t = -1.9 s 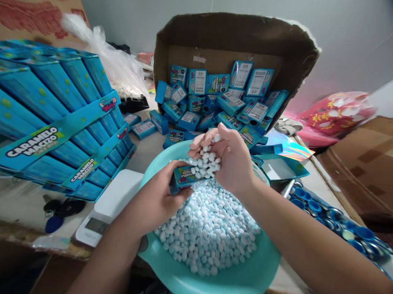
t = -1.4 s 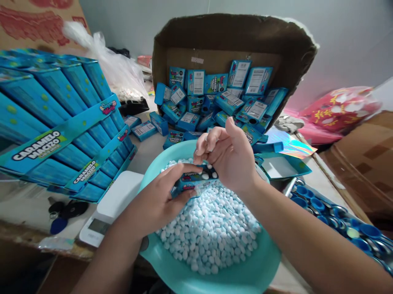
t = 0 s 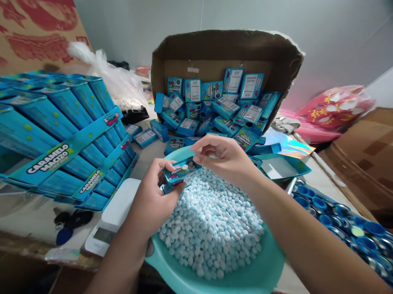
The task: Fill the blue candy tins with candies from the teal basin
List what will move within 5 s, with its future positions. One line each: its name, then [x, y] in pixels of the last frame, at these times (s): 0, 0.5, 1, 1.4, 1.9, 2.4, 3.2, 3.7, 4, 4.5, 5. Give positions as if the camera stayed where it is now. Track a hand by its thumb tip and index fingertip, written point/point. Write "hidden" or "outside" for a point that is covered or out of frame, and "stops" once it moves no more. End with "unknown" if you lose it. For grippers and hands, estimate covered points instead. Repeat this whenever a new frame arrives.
blue candy tin: [182, 171] [184, 174] [170, 167] [183, 175] [185, 179] [187, 178] [183, 181] [167, 164] [176, 169] [189, 182] [185, 181]
few white and blue candies: hidden hidden [196, 187] [203, 154] [196, 158] hidden hidden hidden hidden hidden hidden
handful of white and blue candies: hidden hidden hidden hidden hidden hidden hidden hidden [200, 186] [200, 157] [203, 170]
left hand: [185, 180]/[172, 171] [186, 182]/[176, 171] [178, 174]/[163, 159] [187, 181]/[179, 169] [189, 185]/[182, 173] [190, 186]/[185, 175] [190, 185]/[183, 174] [174, 170]/[155, 157] [180, 176]/[165, 160] [192, 190]/[186, 173] [192, 189]/[184, 172]
right hand: [192, 157]/[191, 154] [193, 159]/[188, 154] [194, 199]/[191, 191] [197, 157]/[198, 155] [190, 164]/[190, 159] [193, 161]/[196, 162] [205, 149]/[189, 158] [187, 225]/[191, 194] [197, 192]/[202, 192] [196, 141]/[194, 146] [200, 141]/[196, 159]

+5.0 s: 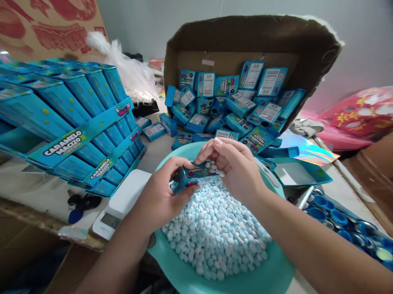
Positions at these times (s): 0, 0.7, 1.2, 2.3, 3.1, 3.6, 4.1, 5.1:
blue candy tin: [192, 176] [197, 176] [190, 172] [119, 191] [119, 191] [119, 191] [118, 182] outside
left hand: [198, 185]/[191, 167] [197, 183]/[185, 165] [197, 182]/[188, 162] [37, 226]/[14, 233] [54, 185]/[36, 182] [9, 198]/[11, 193] [130, 186]/[121, 172] outside
right hand: [211, 136]/[206, 155] [200, 147]/[187, 133] [200, 146]/[195, 138] [190, 200]/[190, 199] [168, 210]/[162, 201] [171, 211]/[166, 203] [171, 214]/[164, 205] [171, 216]/[162, 201]

